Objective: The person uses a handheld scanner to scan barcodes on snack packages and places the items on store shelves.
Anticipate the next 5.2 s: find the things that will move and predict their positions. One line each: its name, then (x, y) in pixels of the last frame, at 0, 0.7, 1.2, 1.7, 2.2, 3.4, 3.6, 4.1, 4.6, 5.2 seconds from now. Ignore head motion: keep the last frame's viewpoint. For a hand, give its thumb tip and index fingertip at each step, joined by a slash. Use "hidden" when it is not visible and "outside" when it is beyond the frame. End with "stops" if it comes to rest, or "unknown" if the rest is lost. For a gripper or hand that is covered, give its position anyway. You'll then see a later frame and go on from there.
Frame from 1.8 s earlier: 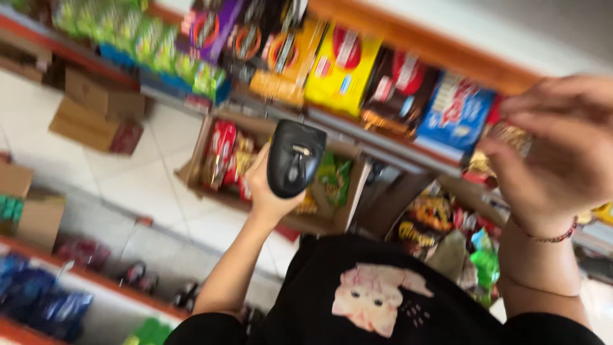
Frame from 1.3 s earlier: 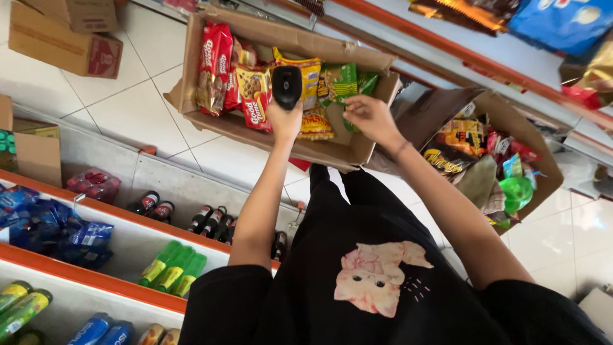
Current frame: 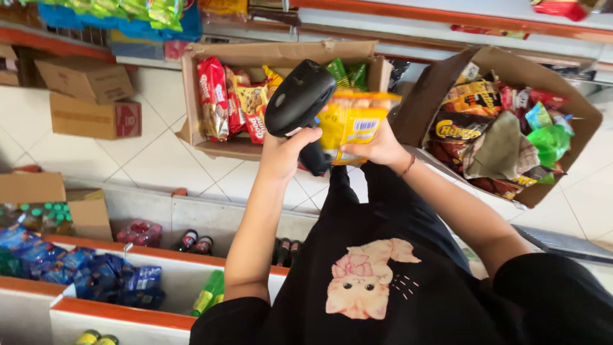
black handheld barcode scanner: (300, 98) (342, 131) (348, 132) (400, 187) (426, 78) outside outside outside outside (505, 104)
yellow Gangsar peanut bag: (352, 123) (495, 164) hidden hidden hidden hidden hidden hidden hidden hidden
left hand: (317, 136)/(309, 100) (357, 166)/(356, 130) (365, 177)/(372, 128) (405, 214)/(428, 168) (434, 138)/(445, 91) outside outside outside outside (486, 128)/(496, 72)
right hand: (344, 148)/(342, 110) (386, 127)/(412, 95) (428, 131)/(445, 125) (477, 156)/(511, 103) outside/(574, 74) outside outside outside outside outside

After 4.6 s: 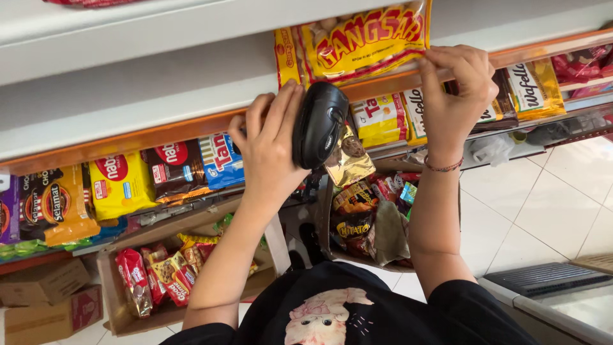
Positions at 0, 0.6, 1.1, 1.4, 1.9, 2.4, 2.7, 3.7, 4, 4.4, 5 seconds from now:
black handheld barcode scanner: (319, 125) (307, 222) (257, 250) (247, 255) (275, 225) (267, 228) (246, 236) (219, 174) (162, 154) (130, 104) (83, 115)
yellow Gangsar peanut bag: (354, 40) hidden hidden hidden hidden hidden (341, 42) stops
red and gold Good Time Choco Dip pack: (349, 155) (349, 155) (349, 155) (349, 155) (345, 156) (348, 198) (336, 183) outside outside outside outside
left hand: (330, 145)/(296, 89) (307, 241)/(290, 206) (267, 261)/(261, 257) (258, 265)/(254, 263) (285, 240)/(279, 229) (285, 249)/(266, 200) (268, 233)/(256, 212) (241, 186)/(207, 115) (201, 149)/(159, 98) (157, 132)/(137, 84) (131, 124)/(94, 88)
right hand: (422, 61)/(429, 54) (367, 158)/(369, 153) (308, 223)/(304, 217) (353, 197)/(363, 176) (369, 184)/(380, 169) (411, 235)/(436, 205) (423, 213)/(452, 166) (557, 27)/outside outside outside outside

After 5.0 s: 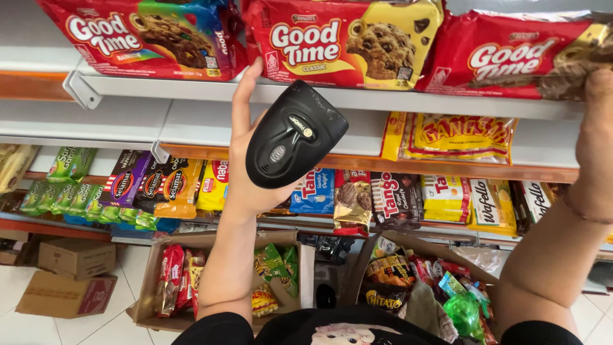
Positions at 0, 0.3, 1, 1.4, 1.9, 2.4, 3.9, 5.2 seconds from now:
black handheld barcode scanner: (295, 134) (288, 132) (290, 193) (336, 248) (342, 269) (324, 255) (463, 138) (261, 278)
red and gold Good Time Choco Dip pack: (522, 56) (517, 49) hidden hidden hidden hidden (499, 33) hidden
red and gold Good Time Choco Dip pack: (352, 201) (352, 201) (352, 201) (347, 194) (355, 204) (382, 253) (596, 60) hidden
red and yellow Good Time Classic pack: (342, 43) (325, 37) hidden hidden hidden hidden (320, 53) hidden
left hand: (316, 147)/(310, 122) (307, 143)/(301, 121) (311, 218)/(282, 160) (338, 269)/(341, 242) (340, 290)/(349, 259) (330, 275)/(336, 245) (457, 167)/(446, 85) (272, 287)/(263, 280)
right hand: (599, 77)/(587, 59) (583, 79)/(599, 61) (546, 145)/(539, 148) (360, 242)/(365, 223) (368, 226)/(367, 226) (421, 285)/(430, 270) (604, 83)/outside (323, 260)/(322, 254)

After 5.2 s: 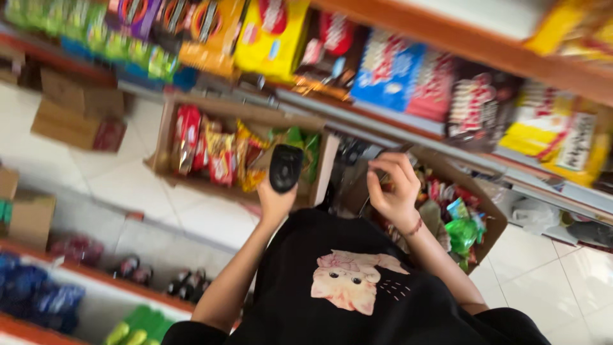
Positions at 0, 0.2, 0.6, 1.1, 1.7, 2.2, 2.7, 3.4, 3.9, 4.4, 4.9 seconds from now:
black handheld barcode scanner: (285, 168) (256, 171) (220, 153) (204, 147) (227, 155) (242, 156) (259, 181) (379, 239) (390, 203) (424, 221) (461, 233)
red and yellow Good Time Classic pack: (221, 158) (221, 158) (221, 158) (228, 137) (262, 139) (273, 154) (314, 177) (407, 188) (465, 227) (506, 249) outside
left hand: (296, 179)/(287, 170) (268, 178)/(259, 171) (237, 158)/(231, 155) (221, 149)/(219, 147) (243, 175)/(238, 153) (257, 182)/(260, 157) (272, 198)/(261, 171) (377, 253)/(379, 236) (397, 243)/(406, 207) (435, 261)/(446, 206) (467, 263)/(474, 194)
right hand: (373, 170)/(376, 163) (336, 171)/(334, 163) (283, 168)/(279, 161) (234, 160)/(243, 146) (285, 161)/(277, 139) (298, 181)/(301, 176) (348, 179)/(356, 153) (428, 200)/(429, 177) (434, 242)/(447, 242) (478, 268)/(511, 221) (561, 234)/(586, 220)

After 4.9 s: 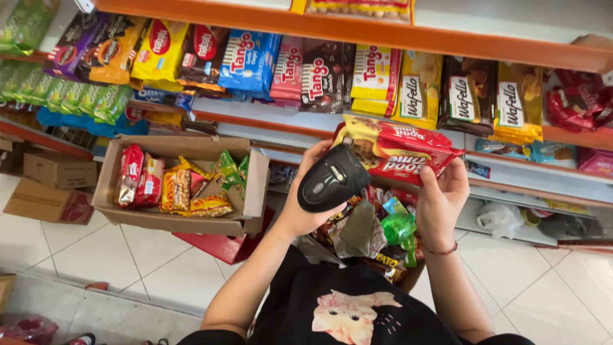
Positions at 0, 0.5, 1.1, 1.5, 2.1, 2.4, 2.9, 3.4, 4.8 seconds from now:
black handheld barcode scanner: (332, 178) (354, 137) (474, 122) (446, 106) (484, 9) outside outside outside (200, 209)
red and yellow Good Time Classic pack: (400, 151) (429, 86) outside (531, 44) outside outside outside outside hidden
left hand: (347, 203)/(329, 143) (369, 160)/(359, 102) (462, 157)/(494, 88) (457, 145)/(483, 85) (491, 34)/outside (488, 17)/outside (485, 4)/outside outside (214, 217)/(211, 215)
right hand: (425, 169)/(439, 153) (454, 113)/(472, 85) (544, 87)/(577, 53) (579, 69)/outside outside outside outside outside (252, 198)/(247, 188)

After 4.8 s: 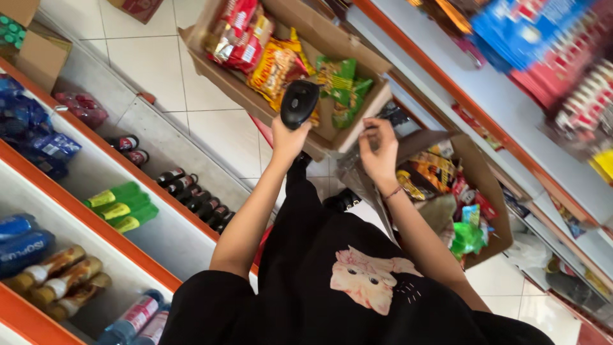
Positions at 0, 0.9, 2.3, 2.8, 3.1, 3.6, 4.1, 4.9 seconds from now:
black handheld barcode scanner: (299, 103) (267, 61) (381, 109) (465, 198) (566, 276) outside outside outside
red and brown Good Time cookie pack: (251, 44) (290, 38) (413, 135) (509, 213) outside outside outside outside
left hand: (309, 122)/(306, 117) (282, 71)/(267, 64) (366, 152)/(400, 122) (456, 230)/(484, 202) (546, 292)/(596, 272) outside outside outside
right hand: (364, 134)/(368, 120) (294, 53)/(303, 16) (400, 180)/(390, 189) (481, 242)/(522, 226) (588, 301)/outside outside outside outside

